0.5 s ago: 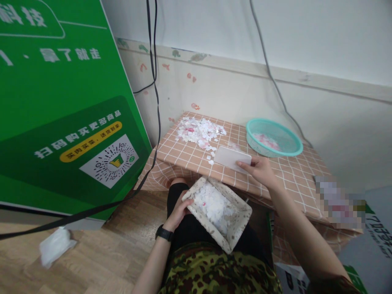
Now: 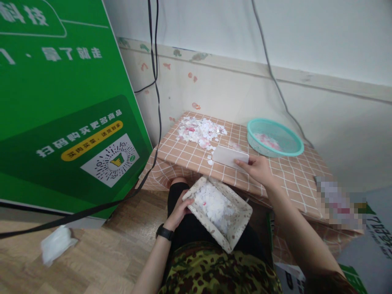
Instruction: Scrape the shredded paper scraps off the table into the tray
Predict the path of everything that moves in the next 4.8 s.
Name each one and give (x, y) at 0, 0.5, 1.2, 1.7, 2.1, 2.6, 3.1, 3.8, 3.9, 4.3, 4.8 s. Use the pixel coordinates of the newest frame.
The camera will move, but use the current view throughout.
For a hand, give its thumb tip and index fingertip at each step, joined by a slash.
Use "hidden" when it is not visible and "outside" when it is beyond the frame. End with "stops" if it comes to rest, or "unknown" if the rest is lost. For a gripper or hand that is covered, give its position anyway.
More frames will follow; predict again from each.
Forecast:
white scraper card: (230, 158) (232, 157) (223, 152) (231, 154) (229, 145) (231, 146) (231, 150) (231, 148) (229, 150) (231, 148) (232, 147)
right hand: (235, 160)/(240, 168) (238, 159)/(244, 167) (228, 154)/(233, 162) (236, 155)/(238, 158) (235, 148)/(238, 153) (236, 148)/(239, 154) (237, 152)/(238, 157) (236, 152)/(238, 158) (234, 153)/(237, 158) (235, 152)/(237, 156) (236, 150)/(240, 156)

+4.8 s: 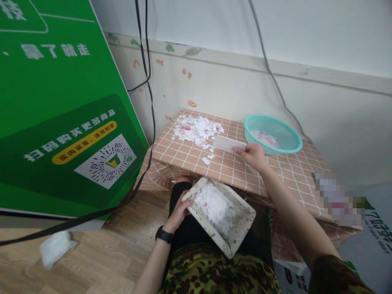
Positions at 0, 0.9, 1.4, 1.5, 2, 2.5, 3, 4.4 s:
white scraper card: (229, 145) (223, 142) (224, 144) (219, 144) (232, 144) (231, 150) (231, 147) (229, 156)
speckled rectangular tray: (219, 215) (220, 215) (220, 216) (220, 216) (221, 216) (222, 217) (218, 216) (207, 205)
left hand: (193, 201)/(193, 194) (193, 201)/(193, 194) (193, 201)/(193, 194) (193, 201)/(193, 194) (194, 201)/(195, 193) (194, 201)/(194, 195) (190, 204)/(188, 196) (181, 196)/(180, 191)
right hand: (233, 148)/(237, 154) (228, 144)/(232, 150) (230, 145)/(234, 150) (226, 145)/(230, 150) (238, 147)/(242, 153) (237, 153)/(239, 160) (237, 151)/(237, 157) (234, 157)/(230, 159)

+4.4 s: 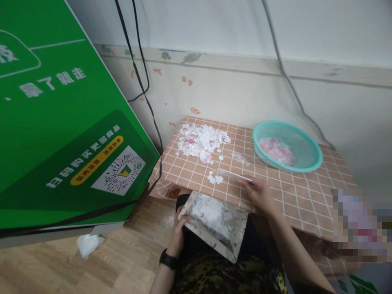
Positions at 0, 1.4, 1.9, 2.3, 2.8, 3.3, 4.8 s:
white scraper card: (235, 177) (238, 194) (237, 198) (229, 196) (236, 159) (247, 162) (232, 150)
speckled rectangular tray: (214, 224) hidden (206, 219) (205, 219) stops
right hand: (241, 180)/(237, 180) (244, 198)/(241, 197) (245, 202)/(243, 205) (234, 199)/(232, 202) (241, 164)/(240, 164) (251, 165)/(253, 173) (240, 151)/(246, 159)

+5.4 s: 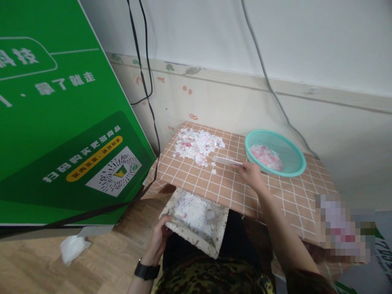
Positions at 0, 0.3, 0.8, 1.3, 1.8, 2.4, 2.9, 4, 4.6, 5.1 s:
white scraper card: (228, 163) (234, 168) (230, 179) (226, 192) (218, 193) (224, 196) (190, 191) (226, 174) (218, 167) (217, 175)
left hand: (172, 216)/(172, 212) (172, 216)/(172, 213) (172, 216)/(172, 212) (172, 216)/(173, 215) (172, 215)/(172, 210) (172, 215)/(172, 211) (172, 217)/(173, 211) (177, 219)/(180, 211) stops
right hand: (234, 164)/(236, 172) (239, 169)/(247, 179) (237, 182)/(240, 190) (233, 196)/(232, 202) (224, 200)/(220, 202) (230, 205)/(228, 208) (204, 201)/(192, 191) (230, 183)/(229, 188) (222, 173)/(223, 181) (221, 183)/(222, 191)

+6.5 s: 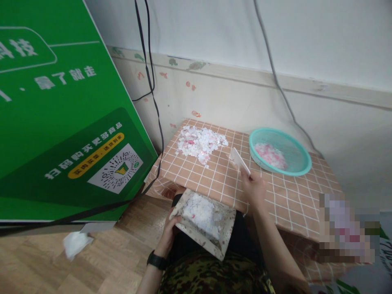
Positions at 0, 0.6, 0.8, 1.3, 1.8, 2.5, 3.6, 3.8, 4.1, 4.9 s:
white scraper card: (239, 162) (243, 163) (244, 164) (218, 165) (219, 154) (211, 151) (214, 145) (211, 147) (216, 147) (219, 146)
right hand: (243, 170)/(242, 171) (248, 169)/(247, 171) (245, 172)/(245, 177) (224, 170)/(228, 179) (226, 154)/(227, 159) (218, 152)/(220, 156) (223, 147)/(227, 151) (220, 149)/(225, 153) (223, 148)/(227, 151) (226, 146)/(231, 150)

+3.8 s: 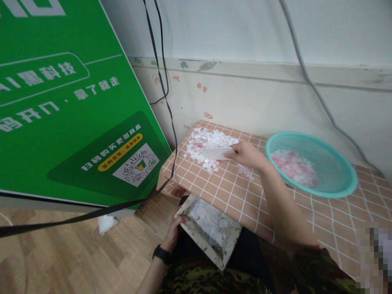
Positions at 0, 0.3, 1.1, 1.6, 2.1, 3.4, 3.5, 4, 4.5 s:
white scraper card: (218, 153) (223, 153) (227, 152) (223, 155) (219, 157) (219, 163) (219, 162) (224, 160) (226, 161)
right hand: (228, 155)/(233, 159) (231, 154)/(236, 158) (235, 153)/(240, 158) (229, 156)/(236, 160) (227, 158)/(234, 162) (226, 163)/(232, 166) (227, 163)/(233, 166) (231, 161)/(237, 165) (234, 162)/(240, 164)

